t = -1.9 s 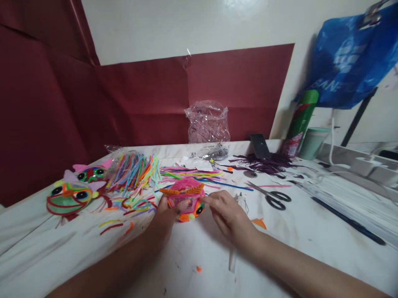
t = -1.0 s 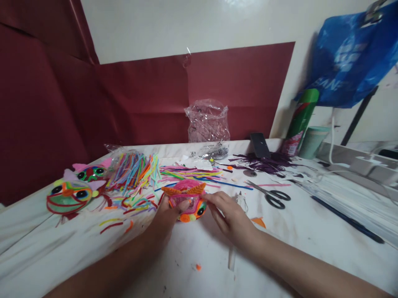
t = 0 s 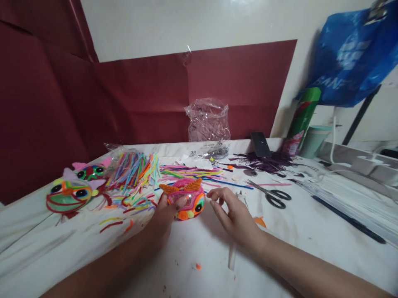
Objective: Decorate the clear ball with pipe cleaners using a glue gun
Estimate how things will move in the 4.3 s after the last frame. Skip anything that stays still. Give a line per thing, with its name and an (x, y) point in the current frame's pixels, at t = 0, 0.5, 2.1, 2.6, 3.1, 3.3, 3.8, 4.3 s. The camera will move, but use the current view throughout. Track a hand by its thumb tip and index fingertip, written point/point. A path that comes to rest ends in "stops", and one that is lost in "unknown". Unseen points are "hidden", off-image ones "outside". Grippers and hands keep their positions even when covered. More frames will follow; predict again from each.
clear ball decorated with pink and orange pipe cleaners: (186, 199) (185, 198) hidden (186, 198) (186, 197) (185, 196) (186, 190) (192, 196)
black-handled scissors: (270, 195) (270, 195) (217, 190) (214, 192) (214, 191) (217, 189) (217, 202) (217, 207)
right hand: (214, 201)/(213, 206) (213, 193)/(213, 195) (228, 199)/(215, 194) (225, 209)/(212, 197) (225, 196)/(213, 195) (226, 194)/(217, 196) (221, 211)/(221, 217) (223, 211)/(219, 220)

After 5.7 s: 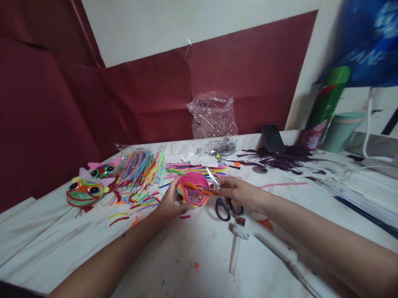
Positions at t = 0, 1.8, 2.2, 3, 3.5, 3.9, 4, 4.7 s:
clear ball decorated with pink and orange pipe cleaners: (193, 190) hidden (186, 196) (187, 197) (184, 193) (186, 196) (185, 193) (189, 189)
black-handled scissors: (223, 197) (225, 211) (231, 209) (229, 214) (232, 208) (222, 213) (228, 215) (218, 197)
right hand: (214, 190)/(217, 193) (214, 211)/(226, 214) (221, 210)/(234, 211) (217, 214)/(231, 217) (217, 206)/(230, 208) (208, 212)/(223, 214) (207, 207)/(225, 207) (208, 190)/(213, 193)

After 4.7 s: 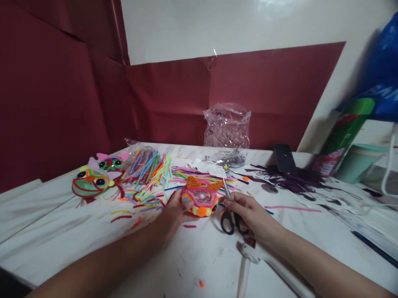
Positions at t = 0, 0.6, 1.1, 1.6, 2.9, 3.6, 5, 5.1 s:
black-handled scissors: (231, 210) (229, 211) (228, 212) (229, 210) (227, 216) (303, 197) (320, 227) (320, 227)
white hot glue gun: (254, 251) (254, 251) (254, 251) (254, 251) (254, 251) (254, 251) (246, 214) (245, 214)
left hand: (194, 200)/(193, 188) (193, 198)/(192, 192) (195, 201)/(192, 190) (200, 210)/(191, 184) (201, 212)/(189, 186) (200, 206)/(190, 181) (201, 214)/(196, 181) (199, 215)/(196, 182)
right hand: (221, 201)/(225, 205) (220, 202)/(221, 205) (219, 204)/(220, 207) (220, 202)/(221, 204) (219, 207)/(222, 213) (298, 200)/(310, 208) (252, 228)/(252, 234) (249, 227)/(249, 232)

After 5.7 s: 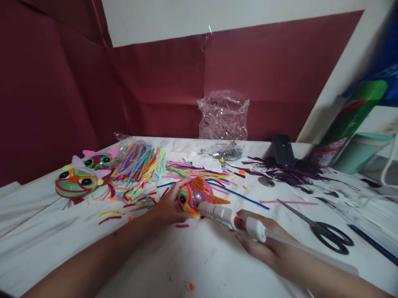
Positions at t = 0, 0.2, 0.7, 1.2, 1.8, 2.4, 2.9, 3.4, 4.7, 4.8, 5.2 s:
white hot glue gun: (235, 220) (236, 220) (235, 220) (236, 219) (237, 220) (239, 217) (238, 218) (283, 184) (263, 227) stops
right hand: (237, 231)/(245, 239) (238, 231)/(246, 240) (237, 232)/(239, 236) (238, 231)/(243, 238) (238, 230)/(244, 238) (241, 230)/(246, 236) (239, 229)/(244, 235) (278, 201)/(276, 200) (218, 236)/(204, 217) (220, 237)/(204, 218) (219, 238)/(204, 220)

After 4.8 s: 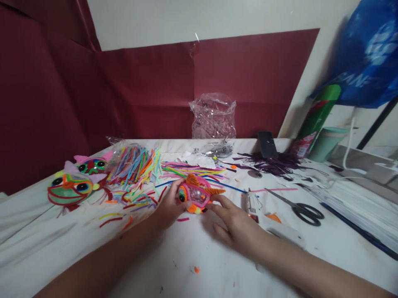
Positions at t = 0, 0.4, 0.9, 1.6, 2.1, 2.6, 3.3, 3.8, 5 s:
clear ball decorated with pink and orange pipe cleaners: (194, 195) (195, 194) (196, 195) (193, 195) (190, 192) (193, 196) (197, 202) (198, 205) (200, 208)
black-handled scissors: (297, 208) (297, 208) (297, 208) (297, 208) (299, 202) (302, 198) (238, 228) (223, 225) (222, 217)
left hand: (192, 201)/(186, 179) (194, 202)/(187, 179) (193, 202)/(187, 180) (197, 209)/(186, 180) (194, 200)/(183, 180) unknown
right hand: (218, 224)/(203, 209) (217, 225)/(203, 211) (216, 227)/(204, 212) (211, 229)/(202, 214) (301, 206)/(292, 197) (304, 202)/(295, 198) (242, 225)/(227, 228) (226, 223)/(211, 226) (233, 214)/(214, 219)

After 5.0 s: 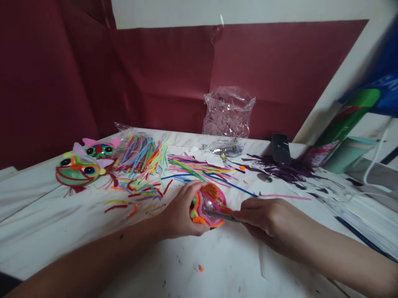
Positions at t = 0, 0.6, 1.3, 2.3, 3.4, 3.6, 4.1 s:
clear ball decorated with pink and orange pipe cleaners: (208, 206) (207, 204) (204, 194) (205, 196) (207, 193) stops
black-handled scissors: (235, 219) (237, 221) (349, 246) stops
left hand: (206, 226)/(207, 184) (207, 225)/(205, 184) (205, 209)/(195, 178) (201, 205)/(199, 180) unknown
right hand: (246, 217)/(224, 219) (248, 221)/(234, 228) (322, 212)/(320, 217) (222, 209)/(223, 185) (213, 203)/(217, 188) stops

